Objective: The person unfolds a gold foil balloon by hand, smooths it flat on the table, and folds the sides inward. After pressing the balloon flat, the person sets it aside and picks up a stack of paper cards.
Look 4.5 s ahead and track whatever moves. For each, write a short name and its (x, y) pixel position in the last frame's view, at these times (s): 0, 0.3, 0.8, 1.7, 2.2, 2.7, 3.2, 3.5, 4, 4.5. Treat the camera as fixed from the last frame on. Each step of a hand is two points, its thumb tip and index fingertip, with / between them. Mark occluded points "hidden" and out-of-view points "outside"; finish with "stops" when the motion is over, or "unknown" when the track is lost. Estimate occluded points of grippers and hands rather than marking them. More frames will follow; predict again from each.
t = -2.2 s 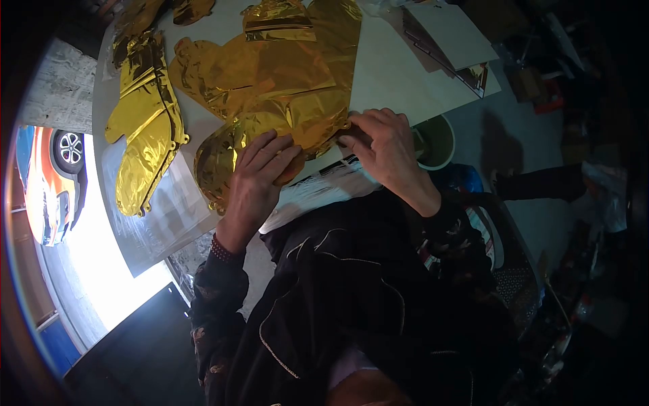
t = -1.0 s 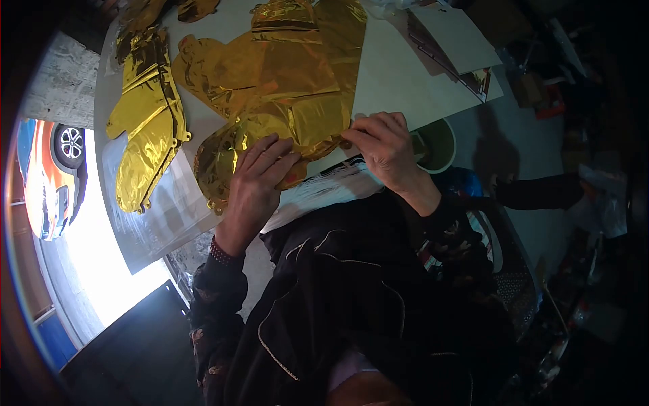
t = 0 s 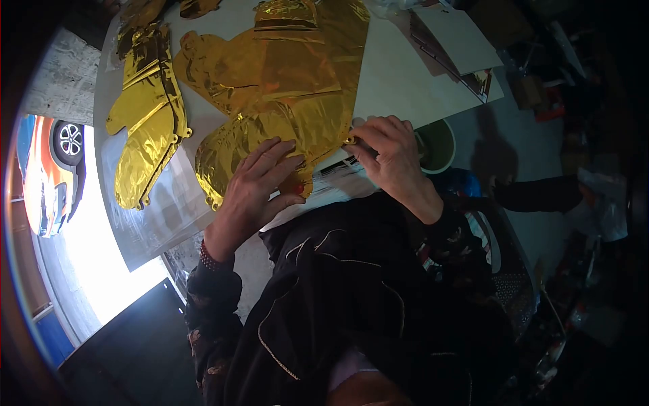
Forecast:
right hand: (350, 149)/(353, 136) (358, 147)/(357, 134) (356, 145)/(354, 135) (357, 150)/(357, 132) (350, 138)/(355, 114) (354, 147)/(357, 125) (349, 153)/(353, 139) (355, 151)/(359, 138) (355, 152)/(356, 137) (332, 156)/(341, 106)

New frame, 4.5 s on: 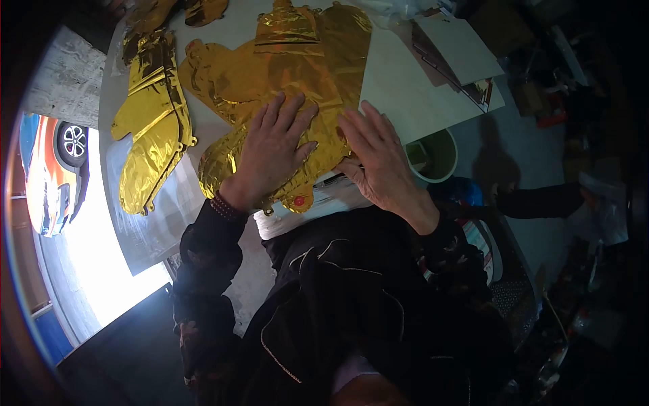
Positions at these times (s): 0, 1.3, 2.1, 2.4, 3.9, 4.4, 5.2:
left hand: (311, 143)/(314, 105) (313, 147)/(313, 105) (314, 146)/(314, 106) (311, 143)/(313, 106) (293, 137)/(297, 103) (340, 169)/(340, 119) (328, 153)/(334, 127)
right hand: (335, 168)/(344, 118) (363, 167)/(349, 167) (349, 189)/(332, 165) (362, 178)/(365, 149) (356, 156)/(360, 154) (353, 151)/(355, 155) (360, 172)/(357, 149)

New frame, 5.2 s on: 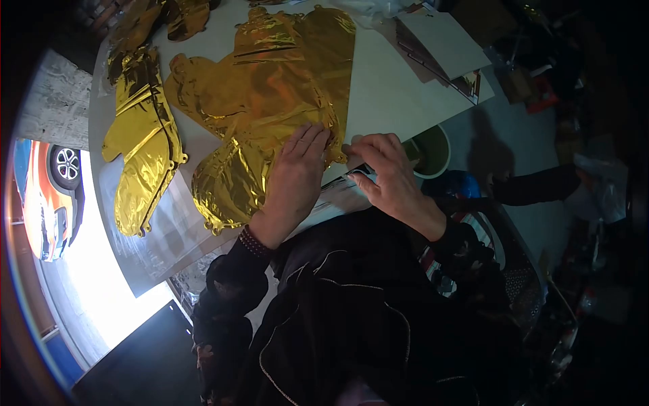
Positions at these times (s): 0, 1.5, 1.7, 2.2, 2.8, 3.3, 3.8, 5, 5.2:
right hand: (354, 177)/(350, 153) (351, 147)/(342, 141) (348, 152)/(340, 147) (343, 148)/(337, 143) (354, 159)/(346, 154) (343, 146)/(340, 141) (343, 157)/(333, 147) (351, 180)/(343, 163) (345, 179)/(333, 155)

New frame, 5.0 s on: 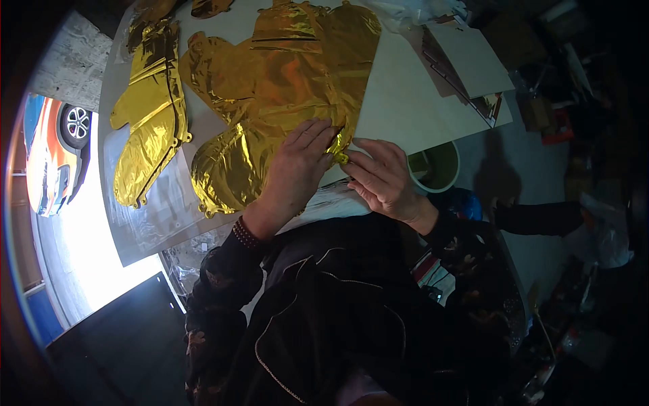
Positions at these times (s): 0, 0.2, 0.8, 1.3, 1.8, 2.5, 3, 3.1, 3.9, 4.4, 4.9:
left hand: (326, 156)/(333, 128) (324, 155)/(331, 129) (331, 165)/(330, 129) (326, 170)/(318, 143) (331, 176)/(324, 144) (333, 169)/(330, 143) (332, 166)/(333, 141) (332, 166)/(332, 139) (332, 166)/(332, 133) (334, 163)/(331, 134) (334, 157)/(332, 133)
right hand: (351, 185)/(346, 167) (346, 183)/(337, 157) (353, 181)/(340, 144) (348, 176)/(343, 147) (355, 172)/(352, 146) (350, 173)/(353, 158) stops

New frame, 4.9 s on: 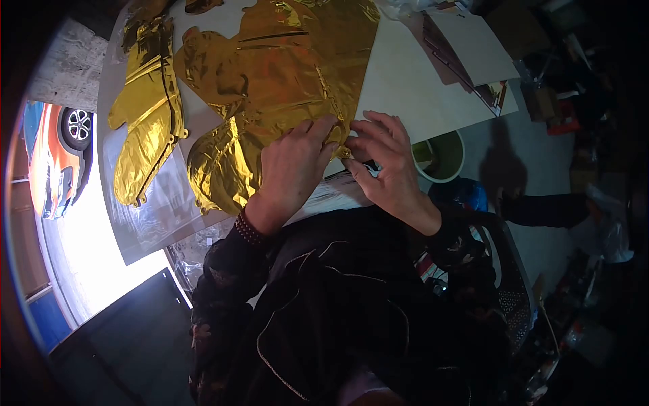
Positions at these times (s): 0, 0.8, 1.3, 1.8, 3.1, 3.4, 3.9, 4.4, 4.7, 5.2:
left hand: (334, 147)/(331, 123) (314, 138)/(315, 120) (308, 139)/(307, 119) (324, 129)/(324, 90) (326, 137)/(328, 97) (324, 135)/(327, 98) (313, 133)/(325, 98) stops
right hand: (350, 164)/(351, 145) (344, 162)/(346, 143) (345, 159)/(352, 143) (346, 161)/(353, 146) (331, 234)/(312, 207) (310, 216)/(286, 198) (336, 193)/(312, 162) (349, 197)/(350, 158) (346, 181)/(336, 158) (331, 170)/(324, 145)

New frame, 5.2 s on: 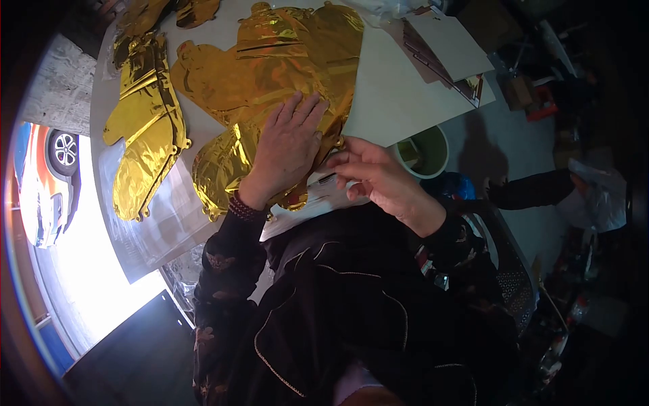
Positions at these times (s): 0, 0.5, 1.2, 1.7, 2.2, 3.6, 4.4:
gold foil balloon: (277, 109) (276, 104) (265, 99) (266, 98) (266, 99) (269, 104) (270, 104)
left hand: (315, 136)/(322, 102) (314, 137)/(321, 99) (315, 137)/(322, 100) (317, 139)/(322, 103) (311, 136)/(318, 109) (308, 135)/(322, 110) (322, 145)/(338, 116)
right hand: (336, 166)/(325, 146) (340, 83)/(334, 79) (286, 56)/(304, 24) (307, 40)/(320, 16) (289, 47)/(288, 31) (284, 76)/(284, 40) (284, 79)/(285, 41)

